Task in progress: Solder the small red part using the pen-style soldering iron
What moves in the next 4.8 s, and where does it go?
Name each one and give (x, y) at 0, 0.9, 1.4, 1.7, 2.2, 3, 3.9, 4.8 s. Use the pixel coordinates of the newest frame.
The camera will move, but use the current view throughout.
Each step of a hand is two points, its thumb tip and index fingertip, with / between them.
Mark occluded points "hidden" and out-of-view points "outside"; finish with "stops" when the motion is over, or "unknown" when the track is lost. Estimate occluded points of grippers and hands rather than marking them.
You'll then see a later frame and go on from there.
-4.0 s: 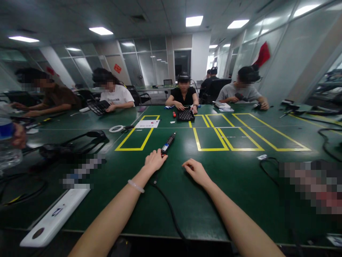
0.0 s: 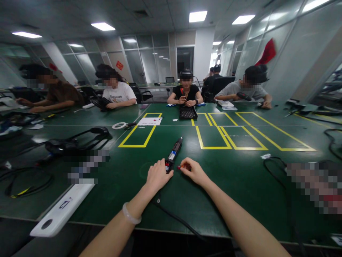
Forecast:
black pen-style soldering iron: (174, 153) (183, 152) (173, 145) (151, 142) (133, 140) (131, 144) stops
small red part: (180, 167) (180, 166) hidden hidden hidden (168, 152) (178, 167) (182, 164)
left hand: (172, 170)/(165, 162) (182, 167)/(177, 157) (172, 156)/(166, 151) (151, 153)/(144, 149) (133, 150)/(128, 147) (168, 149)/(170, 151) (179, 164)/(182, 161) (172, 160)/(173, 159)
right hand: (181, 169)/(181, 167) (184, 166)/(181, 166) (189, 163)/(185, 163) (188, 164)/(185, 164) (187, 165)/(184, 165) (185, 165)/(182, 162) (180, 168)/(180, 169) (183, 166)/(183, 164)

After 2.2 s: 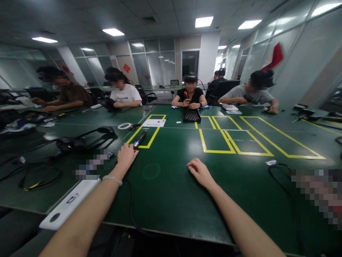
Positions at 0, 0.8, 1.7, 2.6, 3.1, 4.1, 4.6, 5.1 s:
black pen-style soldering iron: (138, 141) (137, 144) (137, 144) (137, 144) (139, 144) (172, 152) (185, 158) (186, 157)
small red part: hidden (172, 154) (181, 170) (185, 166) (185, 168) stops
left hand: (138, 151)/(133, 148) (172, 151)/(174, 153) (182, 166)/(185, 164) (176, 162)/(177, 161) (140, 153)/(131, 150) (172, 166)/(167, 159) (184, 174)/(181, 163) (186, 172)/(181, 162)
right hand: (190, 168)/(187, 168) (188, 168)/(185, 164) (183, 170)/(183, 171) (186, 169)/(186, 167) (186, 169)/(186, 167) (186, 170)/(187, 168) (186, 172)/(186, 172) (185, 169)/(183, 173)

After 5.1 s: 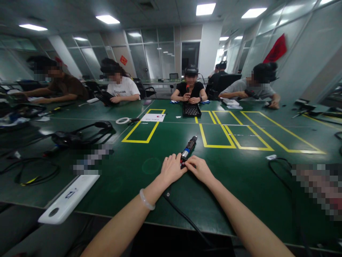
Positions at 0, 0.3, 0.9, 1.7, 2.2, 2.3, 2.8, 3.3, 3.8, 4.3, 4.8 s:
black pen-style soldering iron: (188, 151) (188, 151) (163, 142) (143, 135) stops
left hand: (187, 166)/(182, 156) (187, 164)/(181, 158) (161, 152)/(155, 146) (140, 145)/(136, 143) (174, 149)/(174, 151) (182, 155)/(184, 155) (185, 167)/(189, 155) (186, 167)/(186, 161) (186, 165)/(186, 163) (150, 142)/(143, 138) (143, 146)/(136, 142)

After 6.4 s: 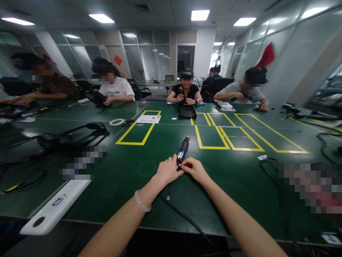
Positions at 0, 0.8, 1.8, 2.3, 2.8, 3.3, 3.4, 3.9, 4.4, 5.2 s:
black pen-style soldering iron: (182, 152) (172, 150) (135, 138) (136, 141) stops
small red part: (180, 166) (164, 161) (162, 152) (161, 147) (181, 161) (182, 161) (181, 160) (184, 164) (185, 163) (184, 161)
left hand: (184, 170)/(177, 155) (169, 162)/(164, 154) (134, 149)/(130, 145) (162, 144)/(162, 144) (181, 161)/(181, 157) (184, 164)/(184, 160) (183, 164)/(184, 161) (182, 164)/(184, 164) (185, 167)/(186, 162) (181, 164)/(183, 162)
right hand: (182, 166)/(182, 167) (185, 163)/(182, 159) (185, 164)/(182, 160) (185, 164)/(182, 160) (184, 165)/(182, 161) (184, 164)/(183, 162) (184, 163)/(183, 162) (185, 163)/(185, 164) (185, 163)/(186, 162) (184, 165)/(184, 161)

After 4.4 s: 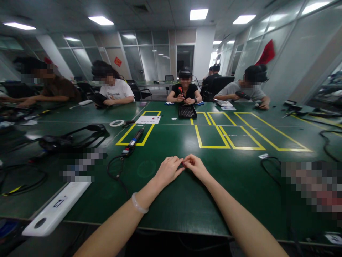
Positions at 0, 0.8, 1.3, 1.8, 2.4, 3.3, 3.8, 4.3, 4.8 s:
black pen-style soldering iron: (134, 142) (134, 142) (134, 142) (135, 141) (165, 148) (183, 151) (172, 146) (143, 140) (140, 139)
left hand: (184, 167)/(185, 162) (180, 164)/(182, 162) (151, 147)/(146, 140) (137, 152)/(131, 147) (167, 162)/(162, 155) (181, 165)/(177, 159) (167, 159)/(164, 152) (139, 151)/(135, 146) (137, 149)/(133, 148)

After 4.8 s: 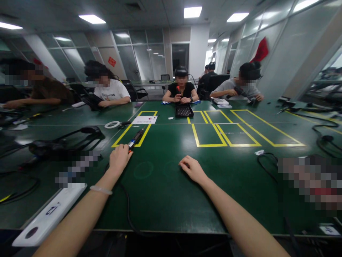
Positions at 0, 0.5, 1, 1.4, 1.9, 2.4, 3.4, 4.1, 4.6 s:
black pen-style soldering iron: (135, 141) (131, 144) (131, 144) (131, 144) (131, 144) (131, 144) (144, 147) (176, 151) (178, 151)
left hand: (132, 151)/(129, 149) (151, 148)/(150, 149) (177, 165)/(180, 159) (177, 168)/(178, 160) (178, 166)/(179, 163) (176, 164)/(177, 164) (147, 158)/(139, 157) (179, 169)/(172, 159) (182, 167)/(173, 159)

